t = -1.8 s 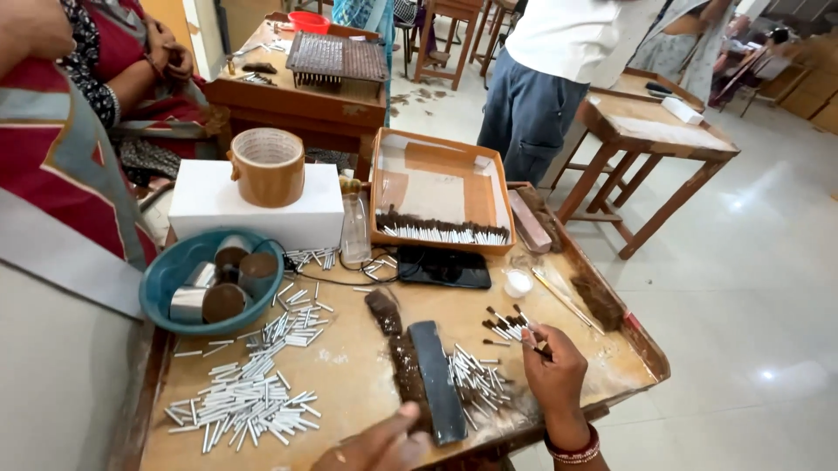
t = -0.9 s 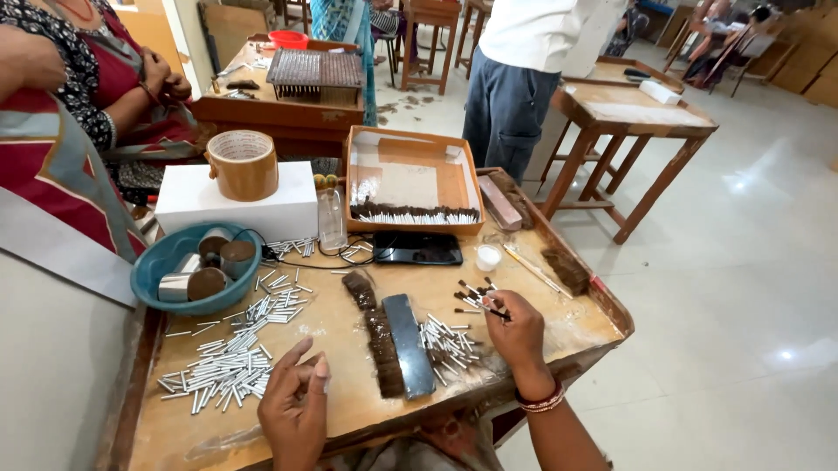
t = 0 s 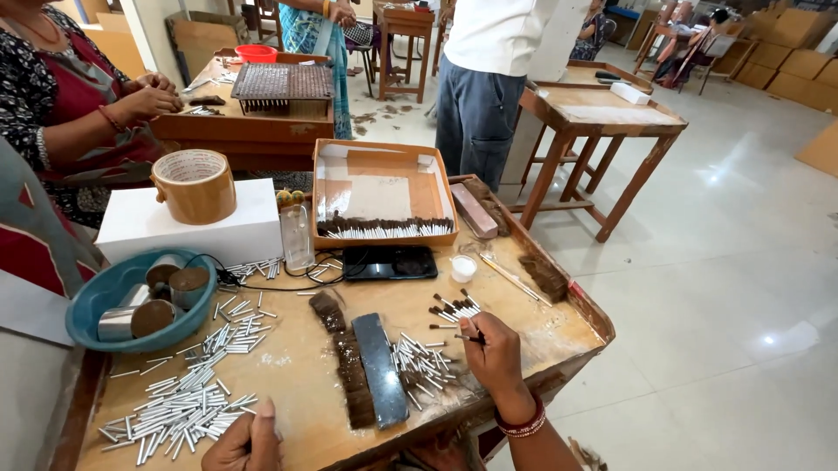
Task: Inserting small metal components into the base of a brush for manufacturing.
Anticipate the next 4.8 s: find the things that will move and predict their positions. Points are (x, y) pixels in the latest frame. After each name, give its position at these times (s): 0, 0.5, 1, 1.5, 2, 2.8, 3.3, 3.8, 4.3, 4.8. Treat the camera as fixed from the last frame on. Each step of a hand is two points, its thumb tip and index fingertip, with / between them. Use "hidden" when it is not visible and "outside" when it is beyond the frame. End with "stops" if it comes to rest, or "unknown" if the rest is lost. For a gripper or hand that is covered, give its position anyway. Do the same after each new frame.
thin black-handled tool with metal tip: (473, 339) (476, 334) (478, 339) (478, 342) (479, 342) (475, 342) (476, 343) (474, 338) (472, 339) (498, 326)
left hand: (263, 407)/(275, 436) (260, 409)/(246, 392) (260, 403)/(243, 386) (260, 405)/(246, 389) (257, 403)/(247, 388) (274, 416)/(268, 452) (273, 415)/(269, 448) (272, 414)/(270, 443) (271, 410)/(264, 430) (291, 409)/(253, 387)
right hand: (463, 319)/(476, 333) (464, 321)/(471, 310) (463, 319)/(471, 315) (462, 321)/(471, 318) (463, 321)/(470, 319) (460, 322)/(466, 320) (461, 322)/(467, 321) (460, 319)/(465, 318) (456, 319)/(463, 317) (476, 321)/(482, 316)

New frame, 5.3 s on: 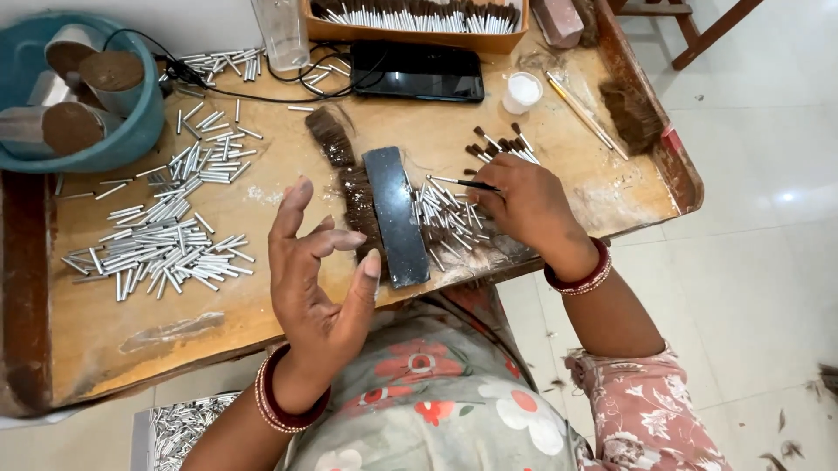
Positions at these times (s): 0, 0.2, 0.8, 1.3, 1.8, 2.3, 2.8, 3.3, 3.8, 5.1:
thin black-handled tool with metal tip: (481, 186) (484, 175) (495, 278) (461, 270) (427, 262) (454, 266) (496, 313) (494, 304) (465, 161) hidden
small metal ferrule with brown bristles: hidden hidden (439, 256) (382, 233) (372, 246) (378, 255) (425, 290) (432, 274) hidden hidden
left hand: (371, 255)/(357, 239) (388, 248)/(381, 228) (430, 245)/(440, 243) (385, 242)/(389, 235) (362, 250)/(366, 244) (376, 260)/(379, 253) (397, 282)/(407, 281) (430, 288)/(437, 276) (360, 228)/(343, 210) (377, 228)/(383, 221)
right hand: (478, 194)/(478, 190) (483, 187)/(484, 182) (448, 265)/(448, 259) (447, 262)/(453, 219) (439, 263)/(440, 254) (438, 283)/(449, 259) (446, 299)/(451, 288) (454, 303)/(454, 288) (451, 166)/(457, 157) (444, 249)/(448, 201)

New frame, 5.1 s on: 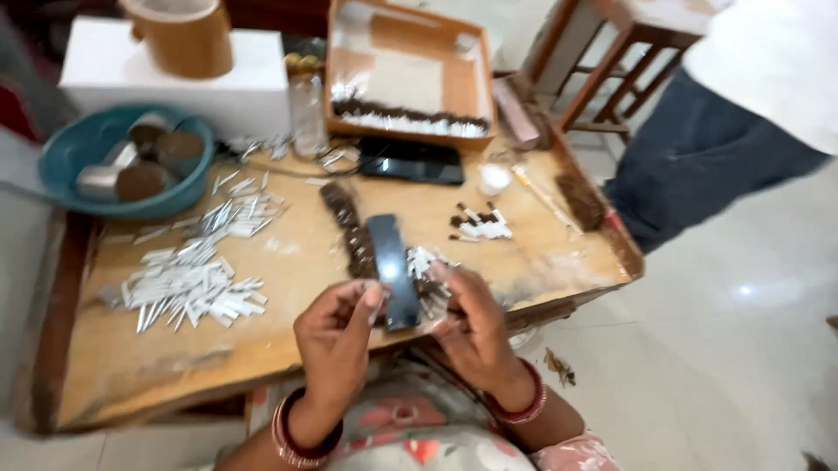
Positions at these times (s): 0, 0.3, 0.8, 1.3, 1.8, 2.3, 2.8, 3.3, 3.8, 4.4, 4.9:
thin black-handled tool with metal tip: hidden (421, 311) (436, 313) (476, 362) (464, 344) (449, 251) (471, 296) (455, 329) (416, 314) (439, 335) (474, 363)
small metal ferrule with brown bristles: (378, 292) (372, 292) (374, 300) (414, 335) (420, 324) hidden hidden hidden hidden hidden hidden
small metal ferrule with brown bristles: hidden hidden hidden hidden hidden hidden (425, 289) (410, 308) (372, 300) (397, 316) (412, 341)
left hand: (372, 295)/(378, 289) (365, 294)/(367, 290) (380, 308)/(382, 306) (393, 327)/(401, 329) (416, 332)/(422, 323) (356, 284)/(350, 269) (404, 300)/(407, 288) (405, 313)/(414, 309) (366, 304)/(368, 299) (392, 321)/(391, 314) (386, 332)/(394, 332)
right hand: (430, 313)/(434, 273) (429, 315)/(434, 305) (422, 326)/(431, 309) (428, 348)/(433, 339) (431, 341)/(433, 335) (441, 258)/(449, 250) (439, 292)/(449, 285) (427, 321)/(434, 304) (424, 317)/(429, 308) (421, 336)/(429, 320) (426, 352)/(432, 341)

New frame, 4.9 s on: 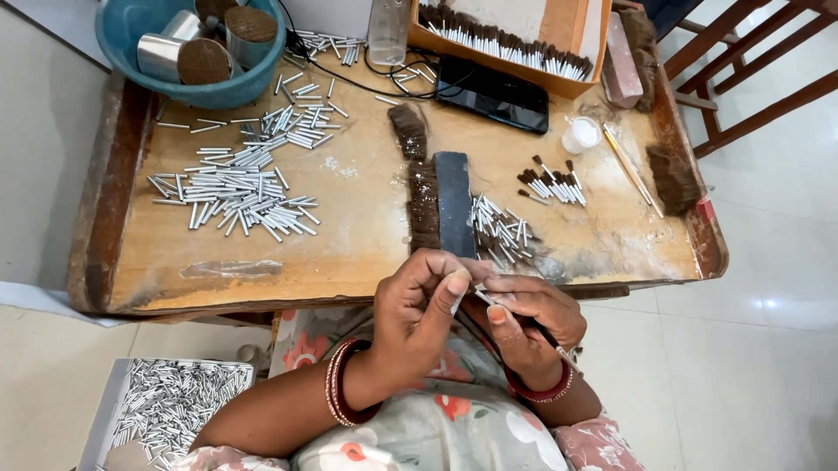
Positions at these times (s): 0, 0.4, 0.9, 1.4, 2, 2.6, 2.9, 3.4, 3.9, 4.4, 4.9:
thin black-handled tool with metal tip: (542, 331) (525, 320) (539, 207) (563, 200) (538, 307) (491, 267) (488, 270) (540, 330) (529, 349) (574, 199) (548, 228)
small metal ferrule with brown bristles: hidden hidden hidden hidden (487, 267) (448, 241) (450, 248) (484, 294) (483, 289) hidden hidden
left hand: (459, 280)/(464, 282) (478, 291)/(481, 298) (429, 230)/(424, 209) (440, 227)/(439, 211) (484, 259)/(494, 260) (442, 246)/(443, 240) (451, 252)/(452, 248) (473, 290)/(477, 286) (490, 301)/(488, 306) (425, 215)/(414, 186) (457, 235)/(460, 224)
right hand: (492, 309)/(498, 299) (491, 311)/(498, 301) (529, 207)/(535, 200) (541, 197)/(549, 195) (493, 276)/(501, 272) (497, 272)/(506, 261) (492, 273)/(501, 265) (497, 305)/(501, 295) (493, 314)/(503, 309) (555, 197)/(565, 189) (517, 217)/(528, 213)

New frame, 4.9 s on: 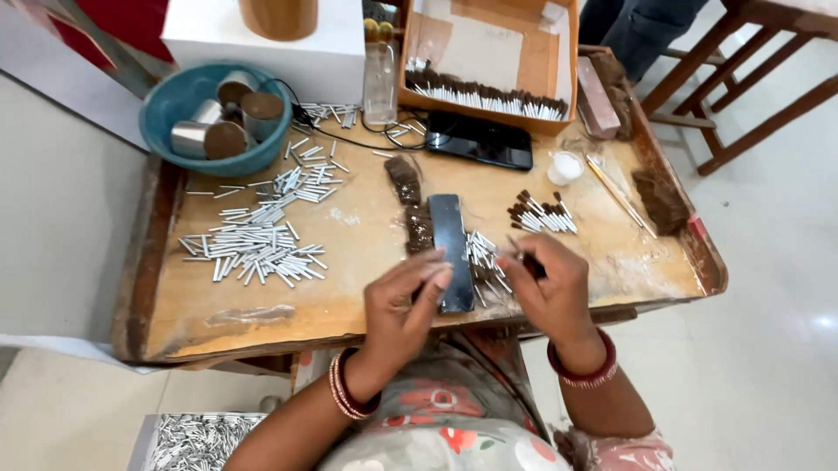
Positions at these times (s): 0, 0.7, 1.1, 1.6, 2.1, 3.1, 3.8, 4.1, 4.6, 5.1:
thin black-handled tool with metal tip: (530, 263) (470, 284) (473, 307) (471, 309) (470, 308) (472, 308) (517, 338) (528, 355) (523, 367) (570, 273)
small metal ferrule with brown bristles: hidden (455, 293) (430, 285) (430, 291) (430, 291) (433, 289) (472, 319) (472, 326) (474, 315) hidden
left hand: (444, 276)/(446, 265) (455, 296)/(460, 292) (426, 290)/(428, 287) (431, 294)/(433, 292) (429, 294)/(431, 291) (433, 293)/(435, 290) (455, 314)/(463, 307) (454, 315)/(461, 317) (478, 332)/(471, 348) (442, 282)/(430, 251)
right hand: (501, 255)/(510, 251) (474, 310)/(489, 282) (479, 311)/(486, 302) (475, 310)/(480, 305) (473, 311)/(477, 303) (476, 311)/(480, 303) (486, 329)/(489, 317) (485, 338)/(491, 330) (483, 335)/(494, 328) (544, 258)/(547, 251)

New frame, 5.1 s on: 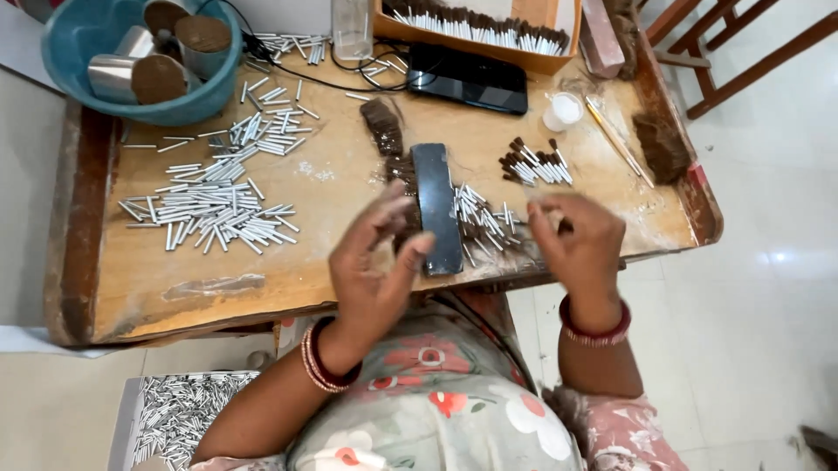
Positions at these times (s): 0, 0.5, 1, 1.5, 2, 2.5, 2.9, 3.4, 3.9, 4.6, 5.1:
thin black-handled tool with metal tip: (560, 224) (514, 223) (522, 273) (492, 267) (462, 261) (482, 262) (516, 308) (514, 330) (546, 194) (514, 248) (467, 225)
small metal ferrule with brown bristles: hidden hidden (480, 254) (427, 228) (418, 240) (416, 251) (459, 282) (454, 278) (518, 179) hidden hidden
small metal ferrule with brown bristles: hidden hidden hidden hidden hidden hidden hidden hidden hidden (472, 227) (388, 200)
left hand: (424, 237)/(409, 203) (394, 227)/(389, 211) (470, 251)/(478, 247) (428, 237)/(431, 231) (413, 246)/(418, 239) (429, 260)/(426, 259) (442, 275)/(448, 271) (463, 290)/(465, 283) (392, 219)/(378, 193) (459, 245)/(465, 230) (394, 212)/(397, 210)
right hand: (533, 207)/(536, 200) (506, 223)/(514, 217) (479, 264)/(495, 256) (477, 278)/(491, 223) (461, 262)/(470, 254) (459, 277)/(472, 254) (471, 291)/(477, 280) (472, 302)/(480, 295) (531, 189)/(537, 180) (475, 248)/(481, 235) (482, 238)/(486, 222)

